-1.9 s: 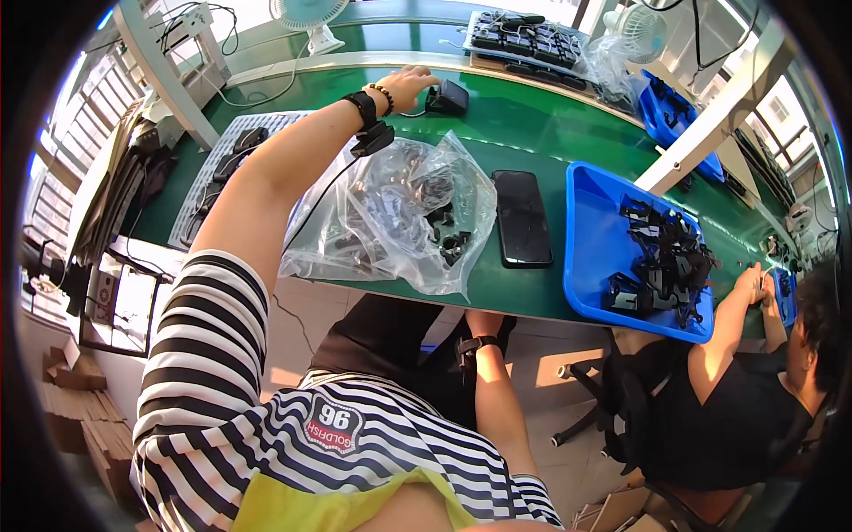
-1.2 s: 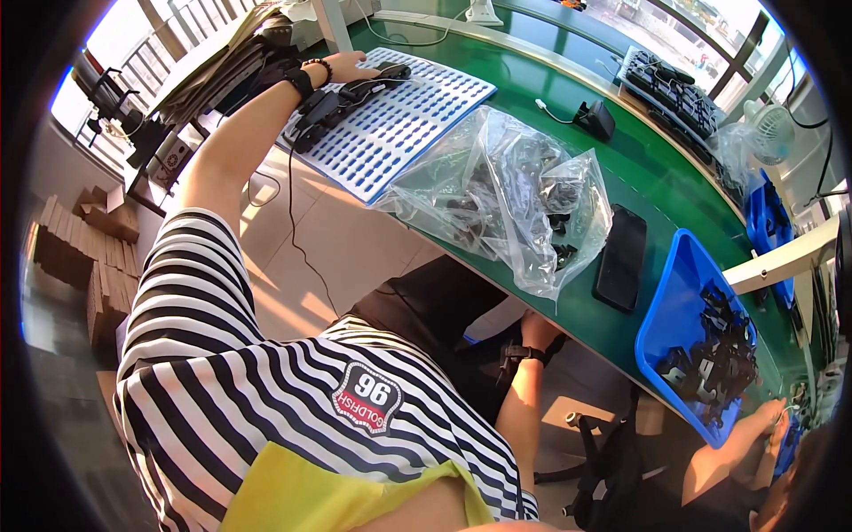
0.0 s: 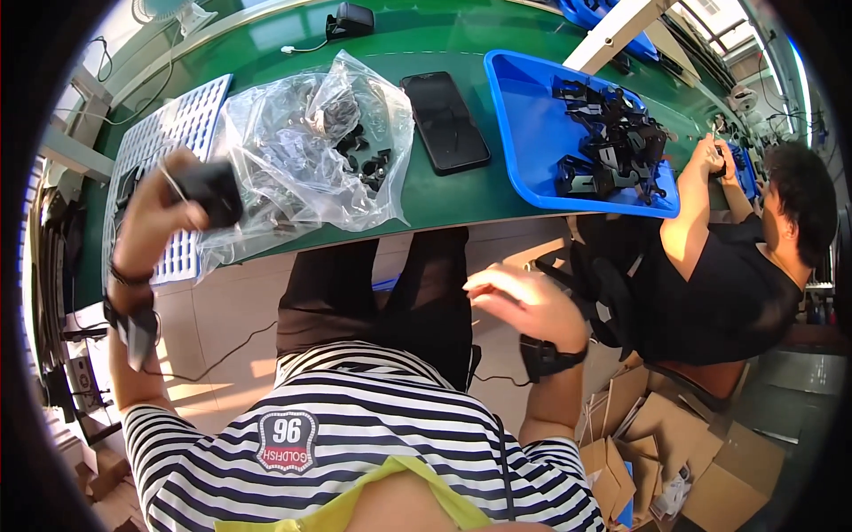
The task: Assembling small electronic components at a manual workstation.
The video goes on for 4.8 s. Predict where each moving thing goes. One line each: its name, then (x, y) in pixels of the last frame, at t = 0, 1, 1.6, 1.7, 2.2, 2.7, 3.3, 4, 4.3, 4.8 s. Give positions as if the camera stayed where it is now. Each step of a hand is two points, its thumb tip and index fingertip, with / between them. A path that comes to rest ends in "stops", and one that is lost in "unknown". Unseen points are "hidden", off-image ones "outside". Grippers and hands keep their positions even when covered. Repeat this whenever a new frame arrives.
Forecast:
black device with white cable: (209, 194) (396, 315) (399, 295) (399, 290) (400, 284) (403, 283) (407, 280) (400, 282) (397, 281) (397, 290)
black mounting bracket: hidden hidden (493, 268) (448, 295) hidden hidden (422, 289) (416, 281) (414, 281) (413, 287)
left hand: (201, 210)/(205, 176) (394, 307)/(400, 299) (389, 281)/(409, 281) (391, 280)/(409, 282) (388, 270)/(406, 281) (393, 271)/(410, 278) (400, 278)/(405, 274) (398, 271)/(406, 272) stops
right hand: (479, 294)/(476, 284) (599, 80)/(597, 74) (523, 276)/(519, 270) (491, 294)/(485, 289) (417, 333)/(411, 323) (433, 327)/(421, 318) (436, 315)/(423, 302) (401, 320)/(393, 305) (399, 321)/(390, 306) (421, 291)/(421, 263)

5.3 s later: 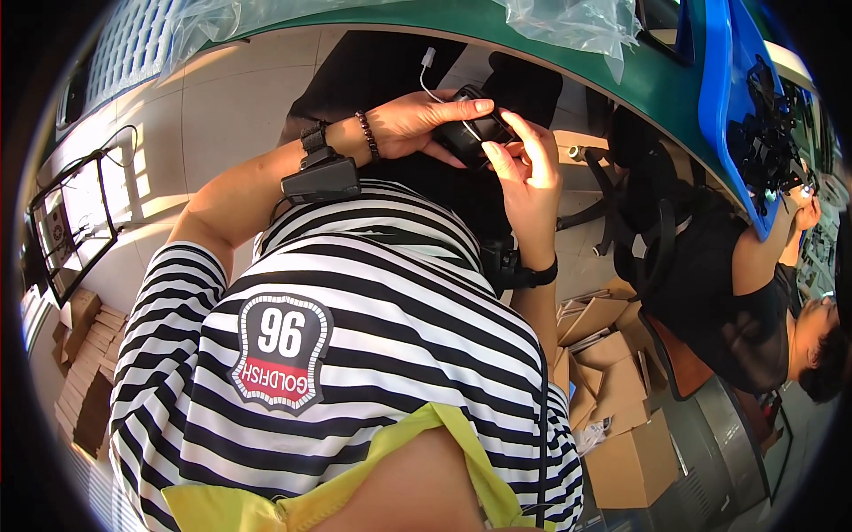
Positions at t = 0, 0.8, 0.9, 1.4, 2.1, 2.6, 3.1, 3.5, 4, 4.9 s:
black device with white cable: (470, 129) (475, 116) (470, 122) (452, 135) (451, 131) (476, 147) (468, 142) (469, 148) (462, 152) (450, 144)
black mounting bracket: (501, 132) (503, 149) (498, 152) (478, 163) (477, 161) hidden hidden hidden hidden hidden
small black thumb screw: hidden hidden hidden hidden hidden (515, 163) (494, 154) (493, 160) (487, 158) (475, 153)
left hand: (490, 102)/(486, 114) (483, 151)/(493, 121) (481, 156)/(488, 131) (464, 170)/(464, 149) (459, 163)/(459, 140) (485, 185)/(492, 151) (479, 180)/(483, 148) (475, 184)/(487, 151) (470, 192)/(483, 160) (453, 177)/(465, 145)
right hand: (484, 146)/(503, 114) (501, 176)/(509, 147) (517, 176)/(522, 149) outside outside (517, 172)/(527, 151) (497, 164)/(506, 149) (491, 167)/(503, 153) (472, 162)/(496, 161) (466, 159)/(481, 157)

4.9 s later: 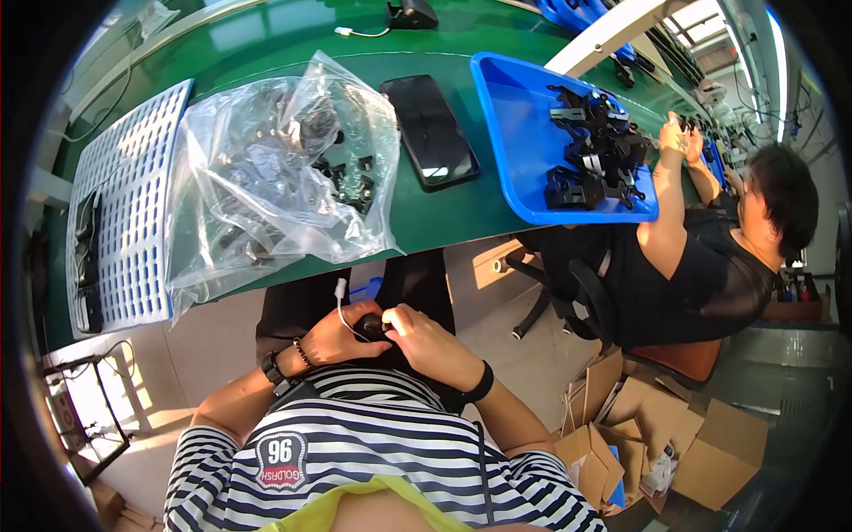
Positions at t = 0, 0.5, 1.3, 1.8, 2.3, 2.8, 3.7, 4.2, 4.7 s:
right hand: (382, 333)/(392, 326) (386, 322)/(399, 318) (385, 336)/(399, 328) (384, 322)/(403, 330) (383, 313)/(398, 317) (387, 328)/(397, 323) (387, 334)/(401, 326) stops

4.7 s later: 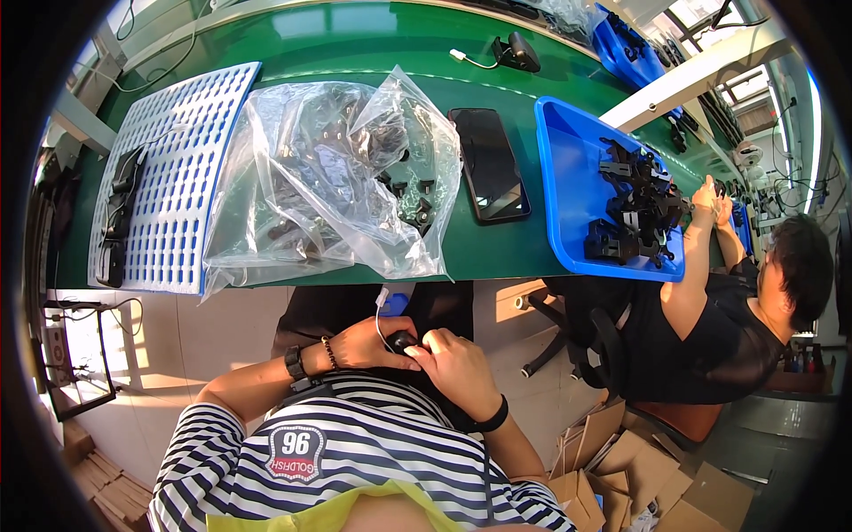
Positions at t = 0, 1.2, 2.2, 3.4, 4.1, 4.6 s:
right hand: (411, 353)/(428, 347) (413, 349)/(430, 347) (409, 351)/(419, 339) stops

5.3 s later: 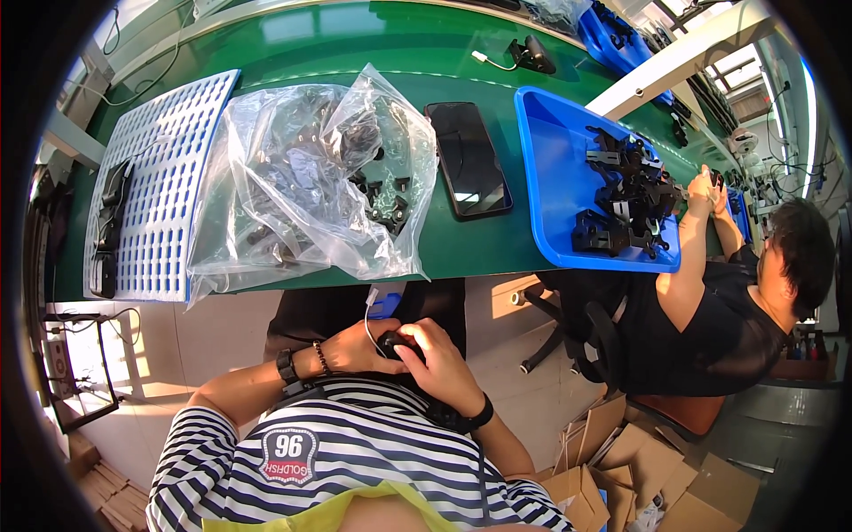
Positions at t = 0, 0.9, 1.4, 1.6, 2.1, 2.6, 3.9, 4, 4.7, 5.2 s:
right hand: (401, 353)/(404, 333) (401, 353)/(403, 334) (402, 356)/(406, 332) (402, 355)/(406, 329) (399, 351)/(403, 328) (399, 355)/(403, 333) (396, 353)/(401, 333) (395, 355)/(399, 333) (409, 353)/(415, 338) (400, 374)/(408, 356)

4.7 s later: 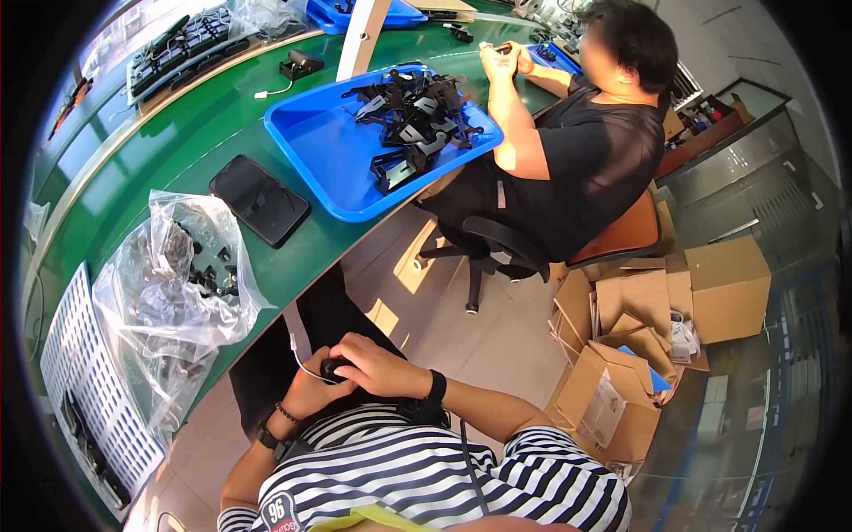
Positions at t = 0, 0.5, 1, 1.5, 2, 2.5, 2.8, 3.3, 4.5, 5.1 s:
black device with white cable: (334, 368) (337, 383) (350, 386) (347, 398) (356, 389) (362, 359) (398, 331) (351, 405) (307, 391) (305, 377)
left hand: (354, 384)/(345, 361) (357, 399)/(345, 376) (373, 403)/(361, 379) (367, 422)/(353, 363) (362, 403)/(365, 361) (332, 418)/(347, 381) (329, 421)/(350, 401) (341, 418)/(353, 374) (317, 400)/(324, 377) (313, 386)/(318, 365)
right hand: (339, 373)/(334, 358) (344, 394)/(338, 376) (354, 391)/(351, 375) (347, 412)/(348, 389) (363, 400)/(365, 377) (378, 355)/(386, 343) (409, 338)/(408, 316) (363, 418)/(367, 394) (249, 316)/(246, 313) (233, 261)/(226, 247)

